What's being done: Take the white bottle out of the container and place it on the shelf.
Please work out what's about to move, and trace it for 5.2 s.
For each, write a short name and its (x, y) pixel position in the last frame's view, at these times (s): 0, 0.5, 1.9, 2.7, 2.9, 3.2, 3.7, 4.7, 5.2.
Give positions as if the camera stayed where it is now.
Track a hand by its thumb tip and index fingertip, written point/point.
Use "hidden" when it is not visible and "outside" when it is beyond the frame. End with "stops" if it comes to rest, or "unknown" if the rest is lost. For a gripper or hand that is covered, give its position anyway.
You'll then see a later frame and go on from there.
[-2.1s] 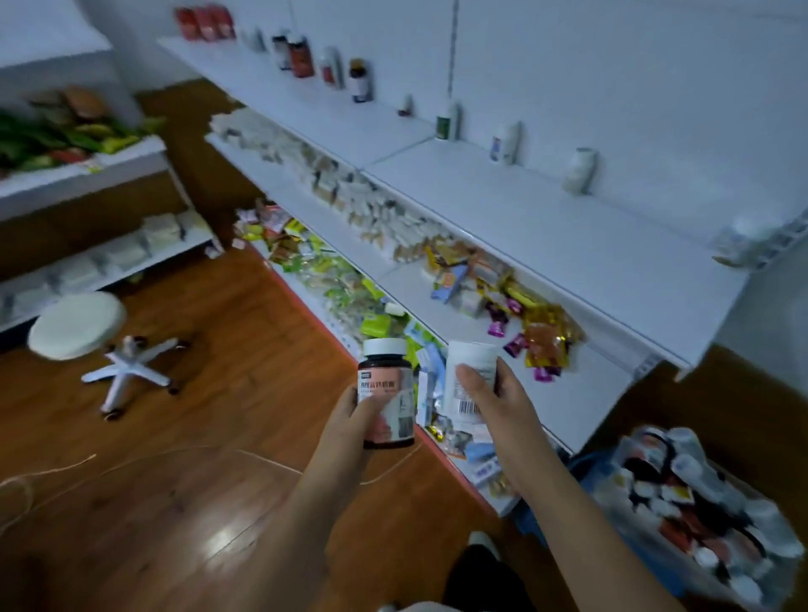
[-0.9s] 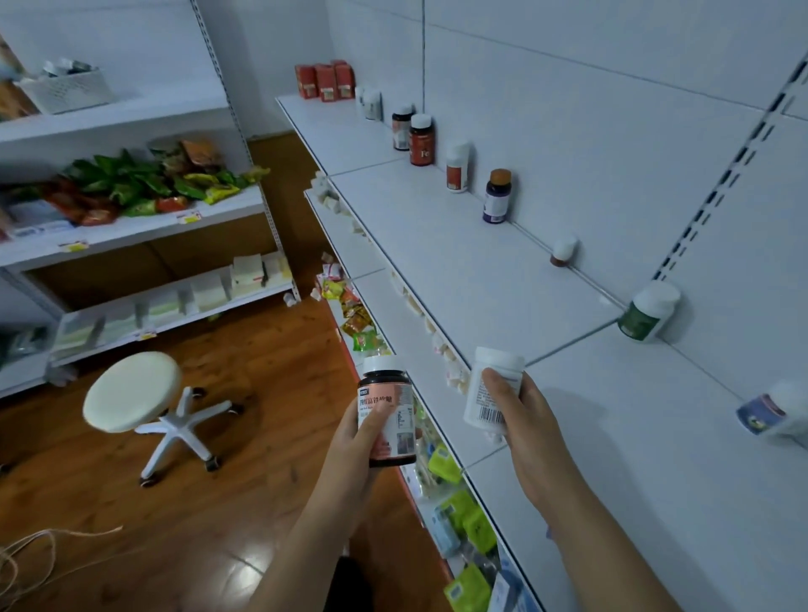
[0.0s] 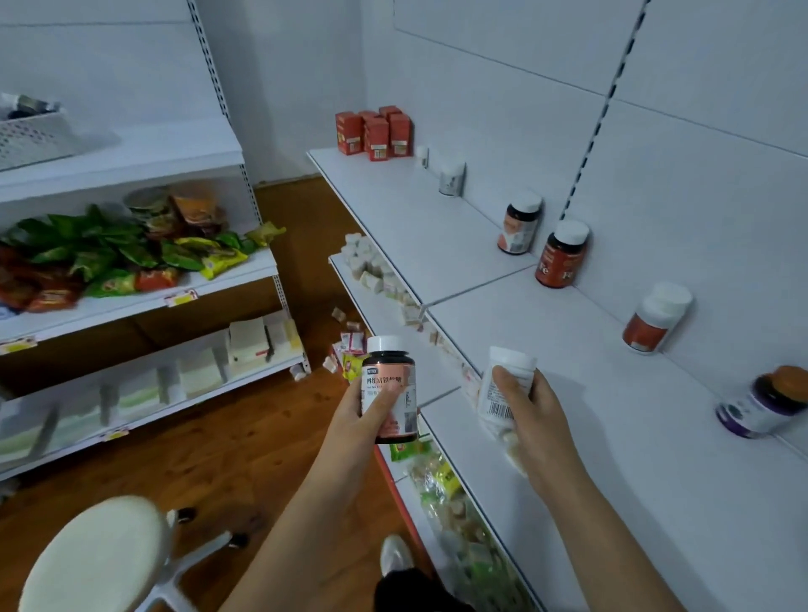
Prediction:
brown bottle with pink label: (389, 390) (404, 252) (483, 208) stops
white bottle: (506, 386) (480, 267) (422, 184) (427, 180) stops
left hand: (393, 383)/(391, 366) (412, 242)/(407, 238) (394, 190)/(404, 187) (385, 197)/(395, 201) (399, 233)/(416, 234) (427, 333)/(459, 328) outside unknown
right hand: (498, 373)/(495, 365) (469, 257)/(476, 256) (405, 183)/(429, 177) (412, 222)/(433, 216) (432, 230)/(458, 230) (483, 329)/(535, 348) outside unknown

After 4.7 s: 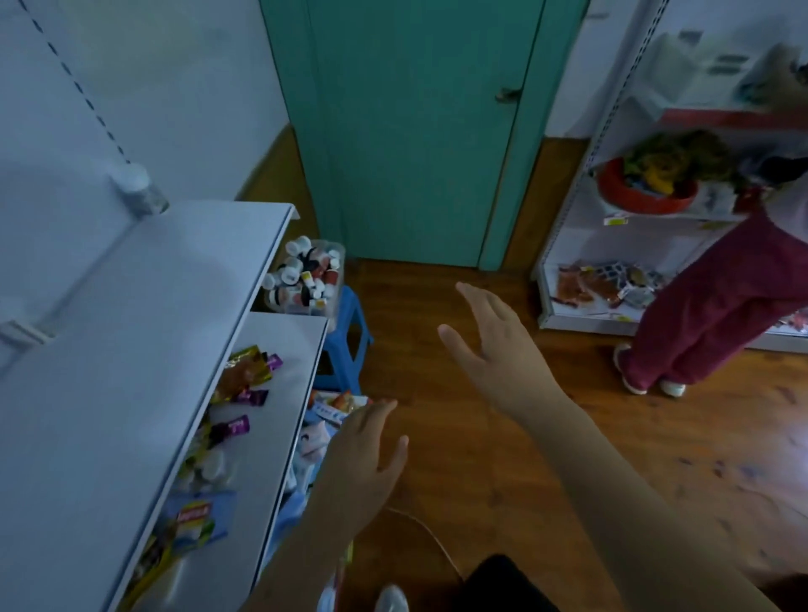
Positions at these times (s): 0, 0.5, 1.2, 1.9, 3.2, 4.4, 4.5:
brown bottle with pink label: hidden hidden (290, 293) (290, 293) (303, 267) (495, 472) (496, 570)
white bottle: hidden hidden (292, 269) (292, 269) (294, 241) (393, 423) (363, 502)
left hand: (408, 433)/(397, 396) (404, 259)/(391, 245) (340, 222)/(331, 221) (302, 271)/(288, 283) (315, 262)/(314, 269) (485, 433)/(487, 499) (491, 534)/(484, 605)
right hand: (440, 323)/(462, 277) (434, 177)/(439, 159) (355, 152)/(351, 139) (307, 224)/(295, 222) (305, 242)/(286, 240) (429, 412)/(380, 453) (404, 486)/(342, 544)

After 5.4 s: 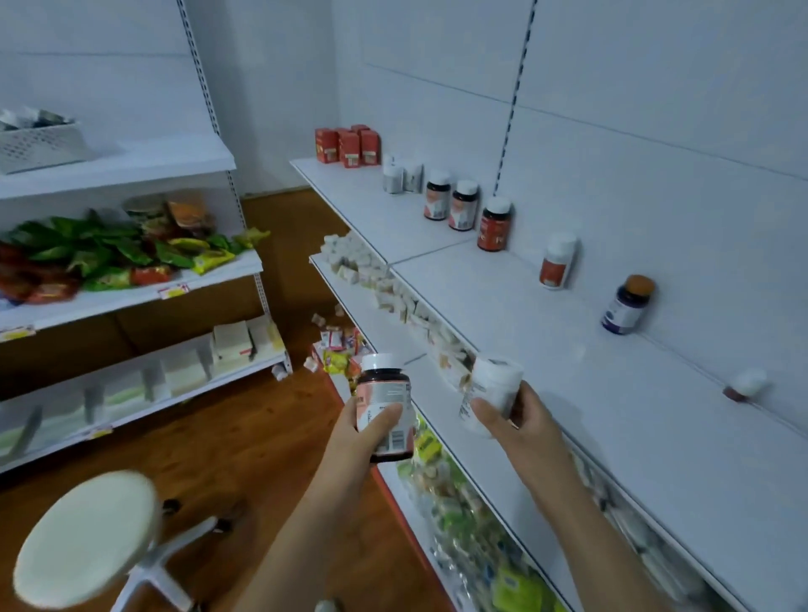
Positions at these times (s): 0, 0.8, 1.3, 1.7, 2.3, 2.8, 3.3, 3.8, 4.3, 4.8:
brown bottle with pink label: (384, 408) (377, 237) (429, 207) stops
white bottle: (490, 394) (432, 235) (448, 227) (389, 196) (402, 181) (402, 181) (402, 181) hidden hidden hidden
left hand: (397, 404)/(384, 387) (382, 229)/(380, 224) (429, 216)/(429, 201) (365, 205)/(370, 197) (355, 185)/(360, 187) (348, 188)/(358, 193) (375, 273)/(390, 272) (324, 514)/(364, 555) outside unknown
right hand: (470, 401)/(485, 379) (417, 239)/(434, 233) (432, 233)/(455, 224) (377, 203)/(395, 198) (394, 198)/(410, 204) (377, 195)/(396, 195) (410, 242)/(437, 245) outside unknown

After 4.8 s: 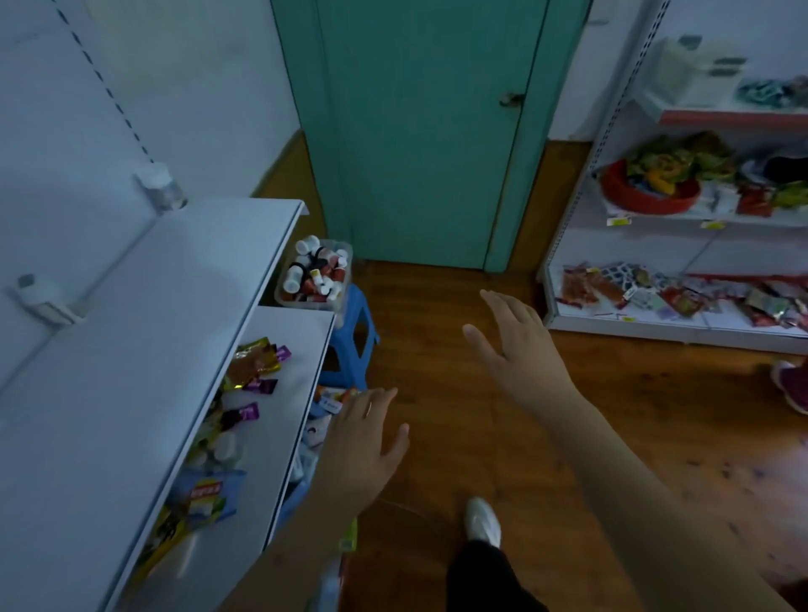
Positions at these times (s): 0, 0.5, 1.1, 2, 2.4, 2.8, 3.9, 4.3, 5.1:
white bottle: hidden (294, 278) (294, 278) (294, 278) (294, 278) (292, 276) (470, 327) (483, 377) outside
white bottle: hidden (308, 245) (308, 245) (308, 245) (305, 250) (304, 242) (390, 302) (376, 348) outside
left hand: (407, 420)/(395, 388) (423, 251)/(402, 251) (357, 214)/(344, 224) (308, 257)/(295, 265) (302, 278)/(282, 282) (301, 273)/(284, 283) (459, 317)/(466, 335) (466, 369)/(478, 387) outside
right hand: (466, 324)/(486, 286) (452, 188)/(456, 174) (378, 151)/(377, 143) (316, 230)/(301, 227) (315, 251)/(297, 247) (311, 245)/(296, 241) (411, 302)/(377, 302) (399, 339)/(359, 359) outside

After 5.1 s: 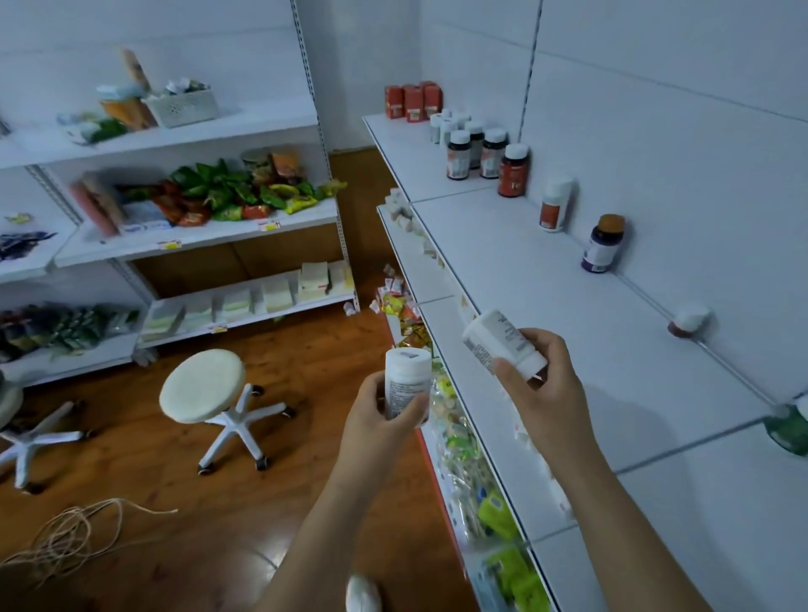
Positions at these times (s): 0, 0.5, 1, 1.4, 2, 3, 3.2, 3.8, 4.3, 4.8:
white bottle: (408, 385) (343, 228) (349, 179) (376, 130) (440, 111) (445, 116) (445, 116) hidden hidden hidden
white bottle: (504, 347) (409, 190) (401, 154) (412, 139) (427, 132) (426, 133) (426, 133) hidden hidden hidden
left hand: (426, 392)/(402, 368) (356, 233)/(342, 220) (356, 181)/(348, 175) (383, 136)/(377, 127) (439, 117)/(443, 112) (409, 145)/(416, 136) (397, 166)/(406, 157) (319, 281)/(334, 296) (335, 414)/(346, 447) outside
right hand: (496, 361)/(517, 336) (400, 195)/(416, 180) (393, 157)/(405, 144) (404, 141)/(418, 131) (415, 129)/(436, 123) (410, 141)/(429, 143) (402, 153)/(420, 154) (299, 284)/(303, 304) (292, 452)/(276, 521) outside

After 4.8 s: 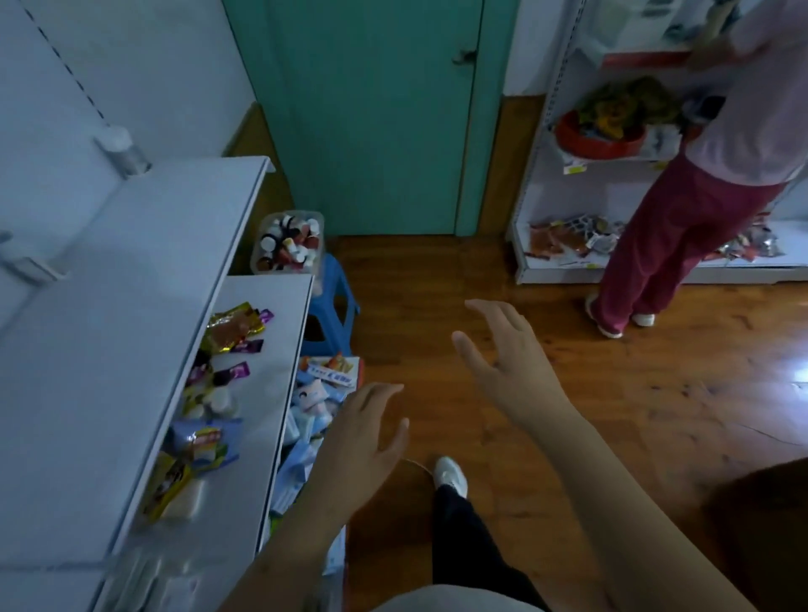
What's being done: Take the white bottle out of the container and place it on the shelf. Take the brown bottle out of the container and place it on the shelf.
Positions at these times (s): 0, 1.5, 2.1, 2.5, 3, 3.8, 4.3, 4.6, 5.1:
brown bottle with pink label: hidden (272, 237) (272, 237) (273, 236) (273, 235) (246, 111) (329, 48) (444, 121) (505, 345)
brown bottle with pink label: hidden (299, 224) (299, 224) (300, 230) (297, 228) (220, 87) (254, 27) (345, 68) (333, 331)
left hand: (407, 414)/(404, 381) (299, 166)/(291, 169) (281, 222)/(280, 233) (280, 236)/(262, 245) (279, 233)/(261, 243) (242, 101)/(234, 116) (324, 10)/(296, 59) (442, 89)/(414, 142) (515, 352)/(480, 400)
right hand: (455, 330)/(467, 296) (289, 95)/(288, 96) (285, 199)/(287, 202) (291, 226)/(291, 223) (288, 227)/(285, 224) (207, 75)/(201, 96) outside/(221, 34) (328, 31)/(323, 70) (301, 307)/(299, 368)

